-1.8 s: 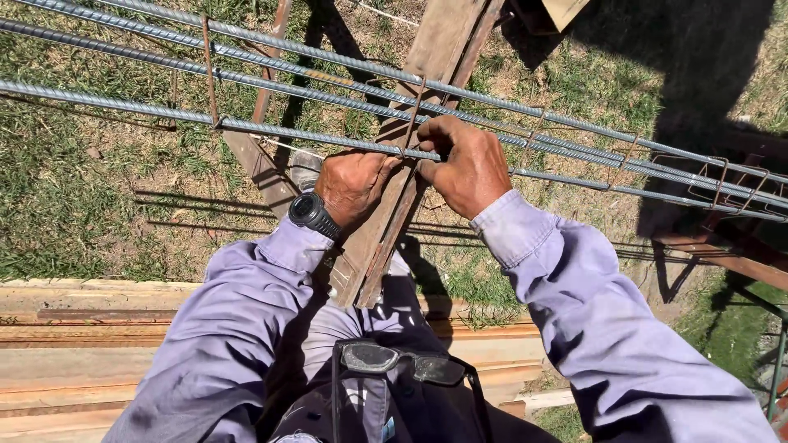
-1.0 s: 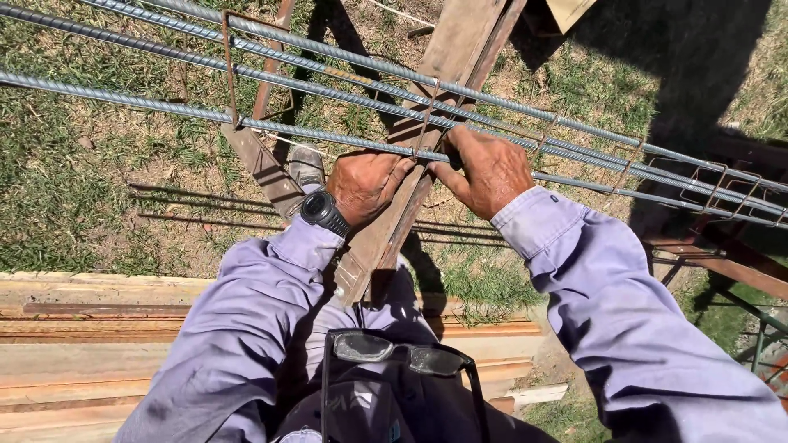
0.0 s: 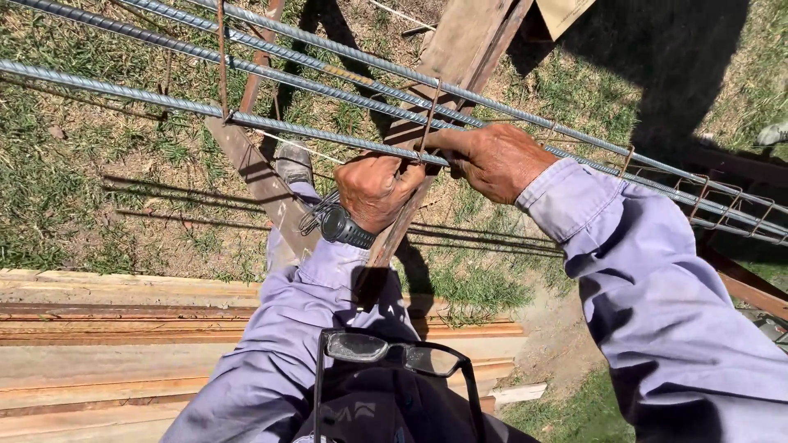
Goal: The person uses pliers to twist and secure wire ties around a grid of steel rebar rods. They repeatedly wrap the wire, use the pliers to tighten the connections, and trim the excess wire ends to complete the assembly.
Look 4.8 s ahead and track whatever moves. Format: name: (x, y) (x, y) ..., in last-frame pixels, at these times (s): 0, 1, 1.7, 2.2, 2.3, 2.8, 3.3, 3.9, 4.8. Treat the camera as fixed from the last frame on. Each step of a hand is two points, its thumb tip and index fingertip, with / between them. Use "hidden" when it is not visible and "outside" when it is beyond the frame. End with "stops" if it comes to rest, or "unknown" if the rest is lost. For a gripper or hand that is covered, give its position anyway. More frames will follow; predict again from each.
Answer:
short piece of tie wire: (420, 156) (425, 153) (428, 154) (425, 153) (425, 154) (421, 151) (402, 151) (397, 163) (412, 158)
left hand: (418, 159)/(395, 163) (413, 161)/(394, 175) (411, 169)/(404, 154) (413, 164)/(396, 165) (412, 163)/(396, 163) (412, 163)/(398, 159) (402, 171)/(390, 149) (397, 188)/(399, 178) (449, 160)/(425, 140)
right hand: (452, 153)/(421, 141) (440, 146)/(448, 149) (432, 140)/(448, 138) (438, 151)/(443, 135) (433, 159)/(438, 127) (420, 155)/(424, 154) (400, 162)/(411, 153) (404, 157)/(416, 151) (457, 245)/(455, 232)

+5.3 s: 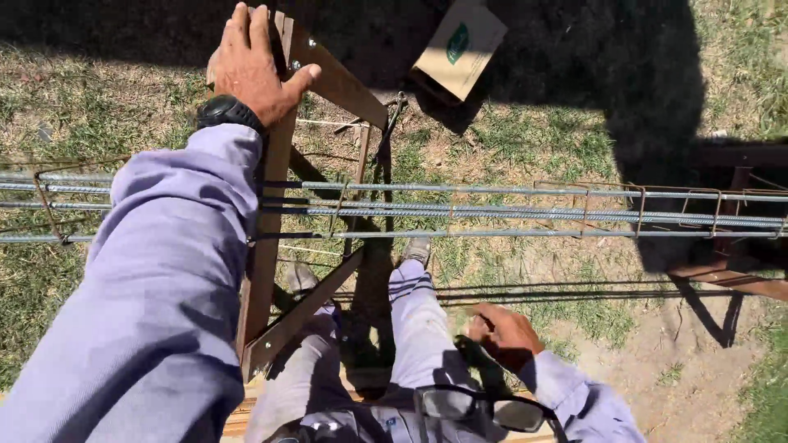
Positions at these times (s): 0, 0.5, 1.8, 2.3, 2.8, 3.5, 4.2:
long steel end-cutting pliers: (393, 121) (393, 121) (379, 102) outside outside (388, 390) (287, 359)
short piece of tie wire: (332, 234) (332, 234) (332, 234) (332, 234) (332, 234) (332, 234) (245, 229)
right hand: (475, 332)/(467, 317) (530, 86)/(535, 81) (372, 96)/(375, 99) outside outside (389, 372)/(376, 345) (291, 399)/(295, 365)

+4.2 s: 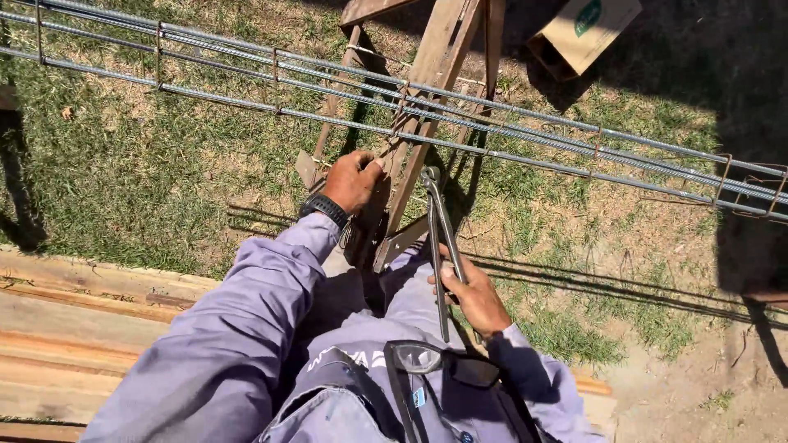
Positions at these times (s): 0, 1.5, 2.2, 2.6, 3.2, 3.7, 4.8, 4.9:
long steel end-cutting pliers: (442, 240) (383, 201) (388, 193) (382, 209) (379, 215) (393, 202) (375, 216) (374, 214)
bundle of tie wires: (346, 228) (375, 219) (377, 225) (378, 229) (377, 241) hidden (374, 244) (376, 239)
left hand: (379, 164)/(378, 166) (392, 172)/(391, 171) (429, 194)/(398, 191) (412, 175)/(399, 194) (408, 197)/(392, 202) (417, 209)/(402, 213) (405, 186)/(383, 199) (406, 187)/(403, 206)
right hand: (445, 270)/(440, 252) (372, 231)/(397, 221) (384, 266)/(406, 237) (369, 271)/(364, 273) (367, 271)/(364, 275) (389, 279)/(388, 286) (362, 268)/(363, 267) (359, 270)/(367, 265)

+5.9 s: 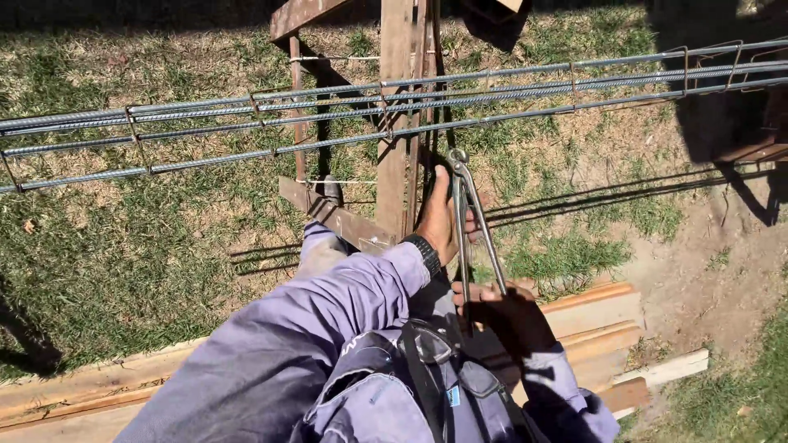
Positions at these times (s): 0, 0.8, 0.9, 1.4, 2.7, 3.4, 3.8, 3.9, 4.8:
long steel end-cutting pliers: (472, 228) (592, 252) (596, 260) (644, 266) (516, 104) (581, 107) (595, 114) (593, 116) (583, 117)
bundle of tie wires: (489, 242) (570, 275) (580, 275) (577, 318) hidden hidden hidden hidden hidden
short piece of tie wire: hidden hidden hidden (603, 270) (462, 132) (454, 123) (457, 115) (460, 114) (468, 114)
left hand: (443, 167)/(466, 181) (584, 283)/(556, 286) (598, 284)/(566, 291) (599, 300)/(609, 293) (467, 188)/(472, 185) (451, 150)/(447, 141) (455, 133)/(455, 120) (459, 131)/(458, 116) (472, 129)/(471, 118)
right hand: (480, 296)/(485, 294) (572, 239)/(567, 236) (579, 246)/(572, 244) (637, 244)/(631, 243) (491, 116)/(505, 104) (558, 94)/(565, 86) (578, 91)/(576, 101) (578, 94)/(575, 104) (553, 108)/(555, 105)

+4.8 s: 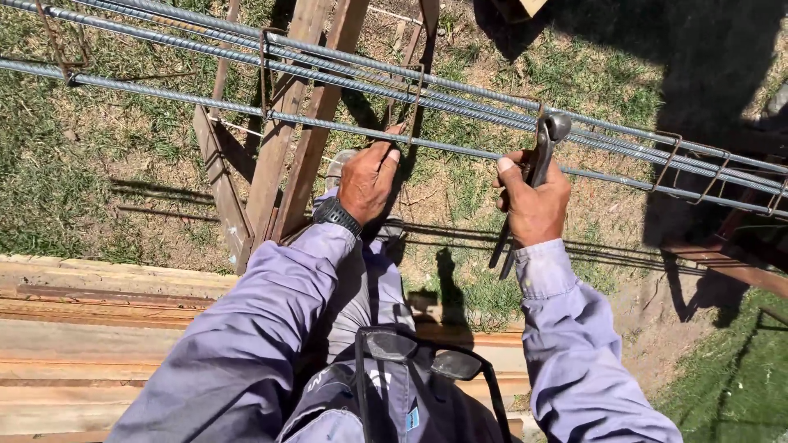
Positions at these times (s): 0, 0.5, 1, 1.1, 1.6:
long steel end-cutting pliers: (532, 185) (444, 133) (447, 145) (452, 147) (426, 160)
short piece of tie wire: (400, 126) (407, 139) (413, 139) (414, 139) (401, 138)
left hand: (398, 147)/(403, 131) (409, 146)/(409, 149) (410, 148)/(403, 157) (411, 148)/(402, 158) (401, 148)/(401, 146)
right hand: (501, 159)/(506, 156) (411, 136)/(419, 133) (426, 114)/(421, 108) (438, 106)/(424, 109) (423, 162)/(422, 155)

